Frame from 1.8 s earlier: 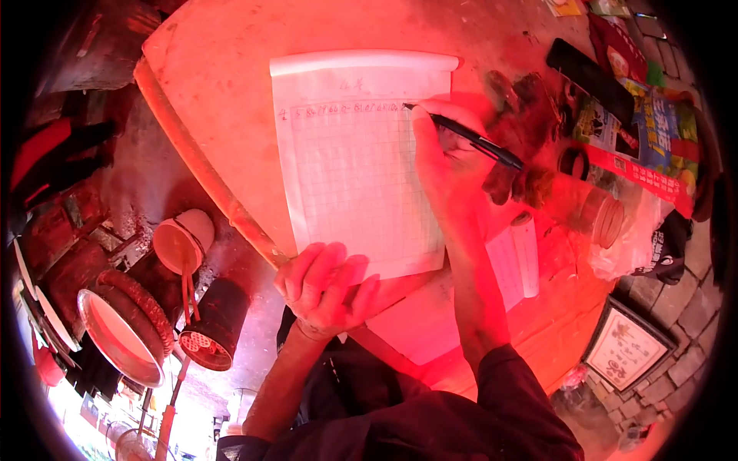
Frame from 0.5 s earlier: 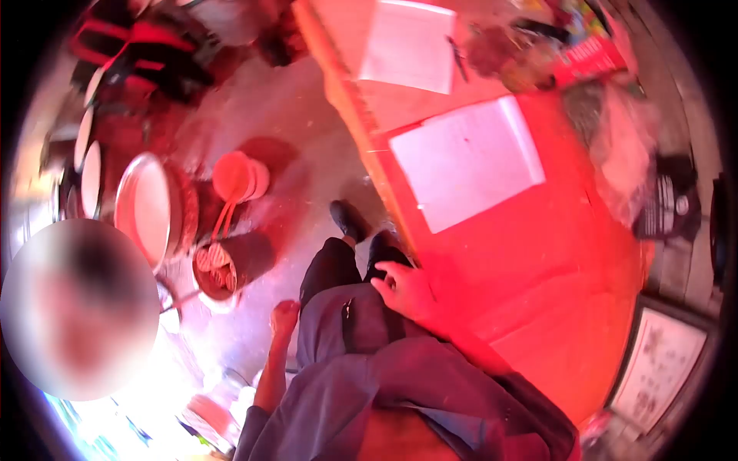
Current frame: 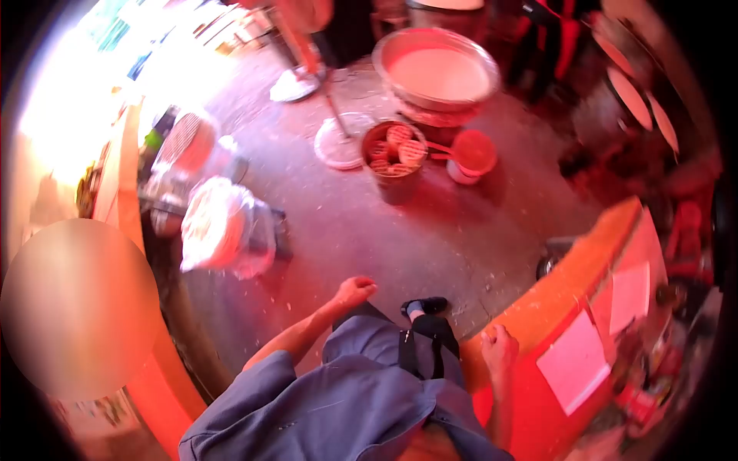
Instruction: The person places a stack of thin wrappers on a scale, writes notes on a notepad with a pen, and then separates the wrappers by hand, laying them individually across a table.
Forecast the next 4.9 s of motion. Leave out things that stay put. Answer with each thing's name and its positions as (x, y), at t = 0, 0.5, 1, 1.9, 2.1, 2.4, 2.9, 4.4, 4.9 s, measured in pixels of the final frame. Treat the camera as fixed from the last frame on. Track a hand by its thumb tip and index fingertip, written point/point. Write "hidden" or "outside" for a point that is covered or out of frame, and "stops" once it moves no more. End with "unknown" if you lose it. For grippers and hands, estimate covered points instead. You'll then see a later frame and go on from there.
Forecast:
thin round wrapper: hidden hidden hidden hidden outside outside outside (186, 454) (186, 454)
thin round wrapper: hidden hidden hidden hidden hidden hidden hidden outside (174, 442)
left hand: (373, 287)/(371, 284) (229, 359)/(232, 358) (272, 452)/(274, 451) outside outside outside outside outside outside
right hand: (483, 334)/(494, 324) (315, 340)/(313, 327) (230, 336)/(223, 333) outside outside outside outside outside (138, 433)/(139, 430)

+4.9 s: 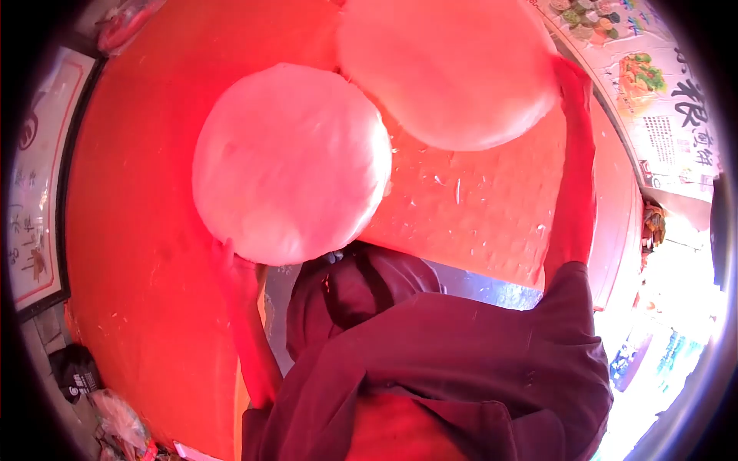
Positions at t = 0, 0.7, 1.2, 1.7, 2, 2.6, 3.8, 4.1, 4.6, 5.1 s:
thin round wrapper: (447, 63) (471, 77) (471, 77) (471, 77) (471, 77) (471, 77) (471, 77) hidden hidden hidden
thin round wrapper: hidden (255, 167) (325, 58) outside outside outside outside hidden hidden hidden
thin round wrapper: hidden hidden hidden hidden (290, 150) (432, 7) (445, 39) stops
thin round wrapper: hidden hidden hidden hidden hidden hidden (330, 75) (494, 92) (489, 114) (489, 114)
left hand: (242, 236)/(227, 220) (232, 221)/(215, 207) (229, 232)/(221, 215) (236, 225)/(233, 205) (233, 210)/(228, 192) (221, 232)/(218, 215) (224, 205)/(224, 187) (235, 242)/(239, 229) (240, 250)/(245, 234) (242, 233)/(244, 219)
right hand: (552, 61)/(549, 63) (281, 201)/(277, 189) (315, 91)/(325, 94) (489, 25)/(500, 38) (276, 169)/(292, 156) (544, 64)/(559, 68) (357, 110)/(351, 102) (568, 121)/(564, 114) (454, 155)/(458, 140) (287, 209)/(280, 197)

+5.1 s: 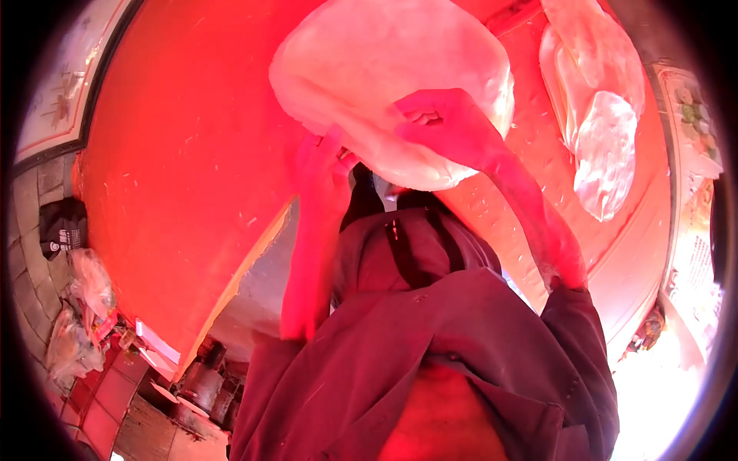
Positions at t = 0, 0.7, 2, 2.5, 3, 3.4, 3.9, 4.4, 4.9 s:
stack of thin round wrappers: (392, 92) (393, 89) (381, 91) (373, 110) (376, 94) (376, 93) (374, 97) (375, 99) (380, 89)
thin round wrapper: (390, 83) outside (580, 14) stops
thin round wrapper: hidden hidden (376, 83) (501, 38) (577, 136) stops
thin round wrapper: hidden hidden hidden hidden hidden (380, 76) (376, 84) (620, 84) (632, 147)
left hand: (332, 131)/(337, 117) (325, 154)/(316, 134) (343, 142)/(325, 113) (310, 162)/(304, 145) (301, 161)/(294, 139) (335, 142)/(321, 104) (314, 153)/(303, 132) (319, 156)/(310, 139) (305, 158)/(297, 138)
right hand: (402, 129)/(394, 113) (616, 7)/(609, 6) (376, 125)/(375, 115) (592, 83)/(587, 70) (543, 147)/(554, 133) (397, 159)/(388, 129) (354, 153)/(365, 141) (649, 190)/(644, 193) (391, 159)/(394, 128)

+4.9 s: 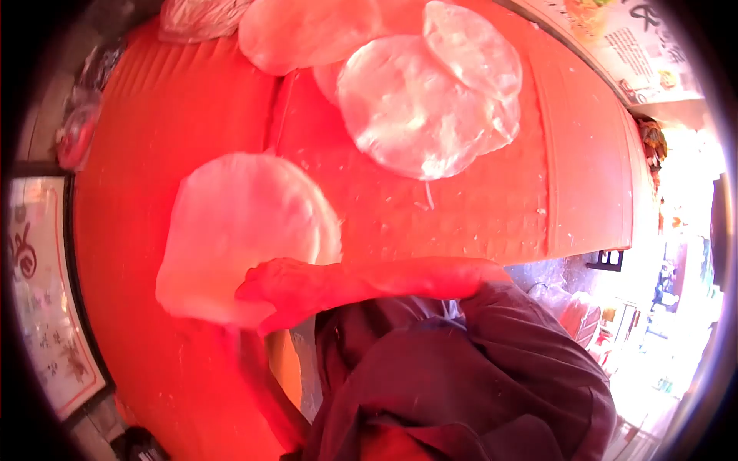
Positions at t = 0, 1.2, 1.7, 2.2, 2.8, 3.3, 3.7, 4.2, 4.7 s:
stack of thin round wrappers: (250, 240) (237, 270) (249, 254) (237, 280) (233, 278) (215, 303) (209, 306) (218, 283) (218, 304)
thin round wrapper: hidden (231, 260) (241, 252) (274, 157) (481, 177) stops
thin round wrapper: hidden hidden hidden hidden hidden (198, 315) (190, 308) (193, 311) (315, 182)
left hand: (243, 325)/(231, 314) (233, 322)/(225, 306) (242, 318)/(234, 303) (201, 337)/(194, 324) (204, 351)/(195, 336) (209, 338)/(203, 320) (206, 338)/(202, 325) (220, 340)/(215, 328) (189, 355)/(186, 343)
right hand: (267, 304)/(254, 282) (267, 305)/(258, 298) (243, 323)/(251, 309) (362, 187)/(370, 189) (423, 241)/(418, 239) (238, 325)/(229, 310) (231, 335)/(222, 314) (225, 343)/(229, 336) (435, 184)/(431, 184)

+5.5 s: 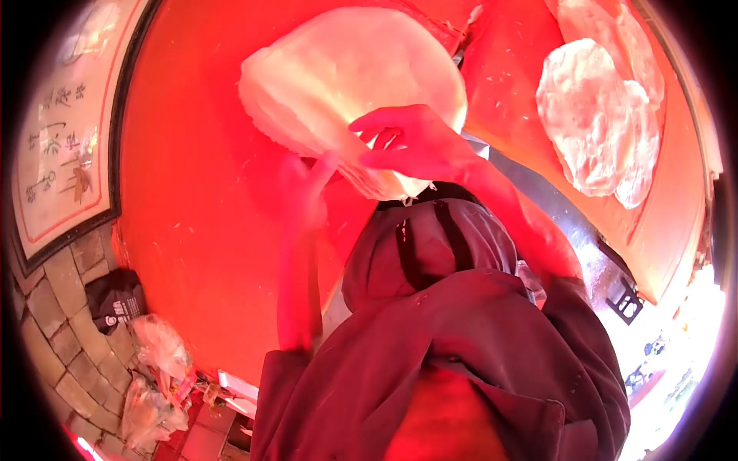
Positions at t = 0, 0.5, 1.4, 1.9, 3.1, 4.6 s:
stack of thin round wrappers: (353, 104) (345, 107) (347, 108) (344, 126) (324, 114) (324, 124)
thin round wrapper: (355, 86) (342, 91) (338, 92) (373, 47) (529, 18) hidden
thin round wrapper: hidden hidden hidden hidden (328, 105) (548, 75)
left hand: (318, 152)/(313, 128) (323, 151)/(313, 136) (313, 170)/(311, 155) (312, 175)/(308, 160) (302, 171)/(287, 144) (315, 179)/(306, 155)
right hand: (367, 162)/(355, 127) (354, 146)/(347, 134) (351, 150)/(343, 129) (410, 66)/(407, 70) (339, 148)/(339, 136) (344, 160)/(338, 148)

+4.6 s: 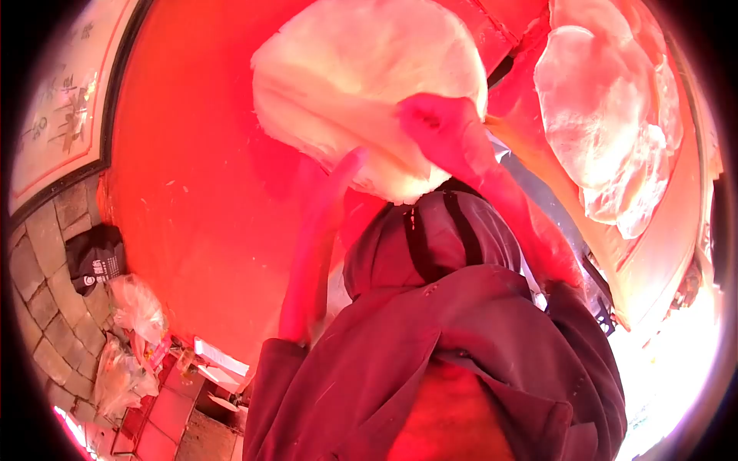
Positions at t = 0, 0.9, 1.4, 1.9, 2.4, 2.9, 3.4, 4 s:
stack of thin round wrappers: (369, 98) (356, 124) (370, 99) (364, 95) (357, 100) (355, 115) (368, 95) (366, 92)
thin round wrapper: (369, 86) (414, 13) outside (566, 4) stops
thin round wrapper: hidden hidden hidden (362, 93) (359, 91) (369, 63) outside hidden
left hand: (350, 156)/(339, 127) (323, 170)/(313, 148) (318, 165)/(309, 144) (308, 169)/(297, 143) (321, 153)/(309, 125) (301, 170)/(292, 150) (312, 163)/(303, 146) (305, 167)/(297, 147)
right hand: (392, 143)/(386, 128) (513, 73)/(513, 73) (658, 133)/(655, 134) (405, 141)/(398, 107) (353, 152)/(355, 142) (467, 53)/(456, 56) unknown

